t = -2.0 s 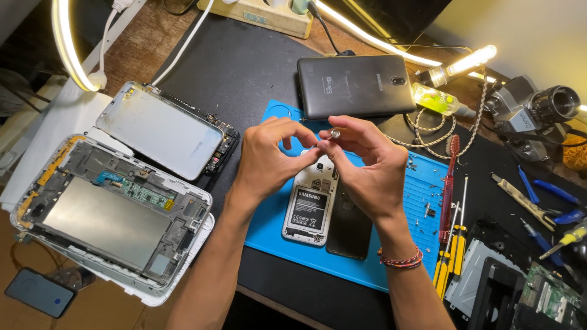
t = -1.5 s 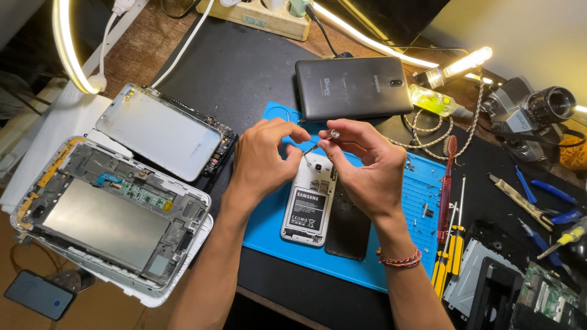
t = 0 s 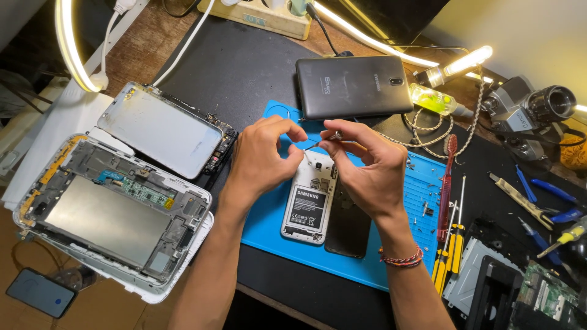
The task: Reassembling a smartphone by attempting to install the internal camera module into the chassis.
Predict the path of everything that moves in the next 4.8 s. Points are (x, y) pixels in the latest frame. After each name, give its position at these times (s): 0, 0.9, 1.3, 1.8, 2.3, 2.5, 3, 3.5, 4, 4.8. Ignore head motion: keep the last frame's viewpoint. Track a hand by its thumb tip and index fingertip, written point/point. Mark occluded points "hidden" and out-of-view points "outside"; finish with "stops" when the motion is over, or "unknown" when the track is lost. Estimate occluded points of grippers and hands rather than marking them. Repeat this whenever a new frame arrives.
silver precision screwdriver: (325, 141) (336, 139) (378, 146) (345, 148) (318, 157) (317, 156) (316, 162) (310, 171) (309, 173) (306, 180)
left hand: (297, 147)/(300, 142) (304, 151)/(295, 154) (348, 182)/(341, 183) (336, 164)/(336, 152) (307, 169)/(304, 173) (303, 168)/(301, 174) (304, 171)/(300, 178) (317, 175)/(299, 181) (311, 175)/(304, 183) (315, 177)/(296, 180)
right hand: (324, 139)/(326, 120) (333, 137)/(338, 119) (370, 145)/(376, 126) (338, 152)/(337, 136) (310, 157)/(311, 155) (307, 157)/(308, 156) (308, 162)/(307, 161) (304, 172)/(302, 172) (299, 177)/(291, 164) (306, 181)/(300, 157)

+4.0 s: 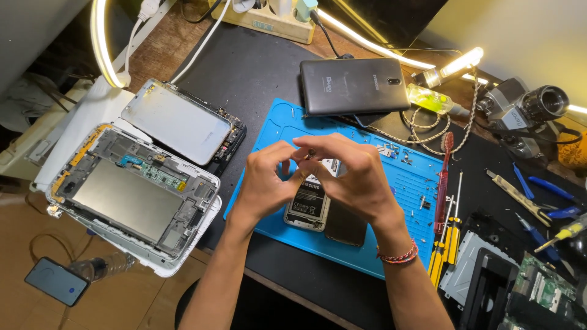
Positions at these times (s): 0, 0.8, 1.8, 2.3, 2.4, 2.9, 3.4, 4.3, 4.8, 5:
silver precision screwdriver: (308, 156) (305, 161) (319, 156) (310, 159) (311, 159) (310, 160) (316, 158) (335, 158) (327, 160) (317, 160)
left hand: (311, 162)/(305, 169) (315, 163)/(297, 166) (290, 176)/(306, 163) (279, 166)/(301, 157) (279, 166)/(301, 159) (280, 167)/(298, 161) (291, 171)/(288, 176) (293, 172)/(288, 177) (288, 171)/(285, 177) (293, 169)/(295, 165)
right hand: (299, 160)/(291, 147) (306, 164)/(300, 139) (325, 155)/(317, 128) (313, 161)/(303, 134) (315, 160)/(306, 132) (316, 160)/(304, 134) (319, 160)/(311, 132) (340, 160)/(329, 130) (332, 162)/(321, 133) (323, 162)/(310, 136)

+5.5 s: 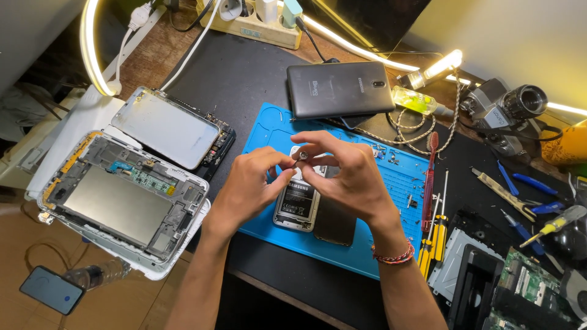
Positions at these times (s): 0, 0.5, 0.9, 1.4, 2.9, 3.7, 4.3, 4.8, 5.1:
silver precision screwdriver: (300, 159) (296, 160) (299, 160) (301, 162) (310, 166) (317, 164) (373, 165) (309, 153) (297, 157)
left hand: (295, 169)/(296, 169) (292, 171)/(290, 170) (298, 172)/(293, 164) (280, 176)/(282, 178) (281, 175)/(277, 183) (287, 175)/(280, 180) (333, 176)/(335, 177) (309, 171)/(308, 168) (298, 171)/(302, 172)
right hand: (302, 162)/(291, 139) (300, 164)/(290, 140) (295, 163)/(286, 139) (300, 161)/(291, 138) (312, 165)/(304, 136) (322, 162)/(312, 134) (382, 161)/(375, 130) (304, 166)/(309, 140) (294, 163)/(289, 160)

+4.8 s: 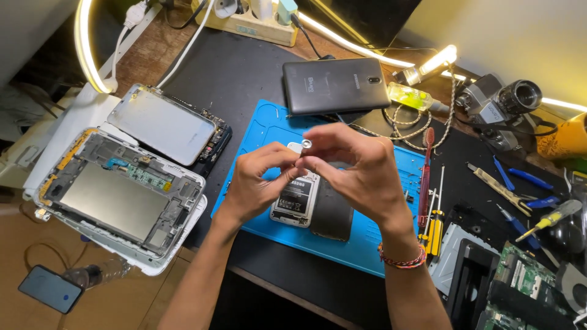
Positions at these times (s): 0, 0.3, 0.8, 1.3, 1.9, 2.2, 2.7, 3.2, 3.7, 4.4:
silver precision screwdriver: (304, 149) (292, 154) (295, 160) (301, 169) (318, 211) (318, 215) (315, 218) stops
left hand: (304, 168)/(304, 165) (293, 168)/(298, 170) (291, 172)/(292, 173) (302, 185)/(304, 186) (310, 220)/(313, 219) (310, 222)/(314, 218) (311, 223)/(312, 220) (313, 220)/(311, 219) stops
right hand: (299, 163)/(304, 137) (289, 160)/(284, 157) (290, 166)/(291, 169) (297, 175)/(303, 179) (307, 211)/(311, 220) (309, 215)/(311, 223) (305, 216)/(311, 227) (307, 218)/(308, 220) (309, 216)/(306, 217) (307, 217)/(308, 215)

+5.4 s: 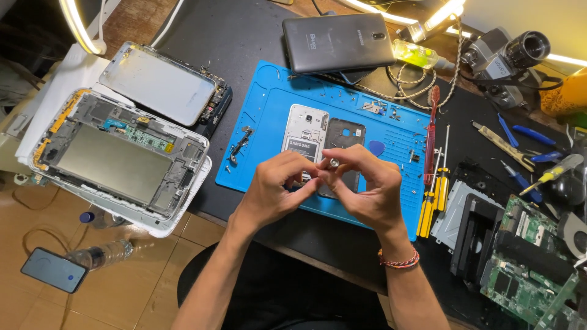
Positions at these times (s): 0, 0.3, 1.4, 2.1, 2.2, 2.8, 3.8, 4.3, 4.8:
silver precision screwdriver: (330, 166) (335, 164) (348, 161) (360, 155) (335, 162) (319, 168) (313, 173) stops
left hand: (324, 178)/(323, 176) (318, 175)/(322, 171) (312, 192)/(311, 179) (326, 164)/(334, 157) (324, 178)/(331, 171) (308, 178)/(314, 173) (308, 182)/(309, 177) (309, 182)/(308, 180) (308, 182)/(308, 184)
right hand: (319, 171)/(321, 153) (326, 168)/(329, 153) (342, 160)/(349, 148) (354, 149)/(363, 138) (328, 163)/(335, 157) (313, 168)/(315, 165) (306, 174)/(305, 173) stops

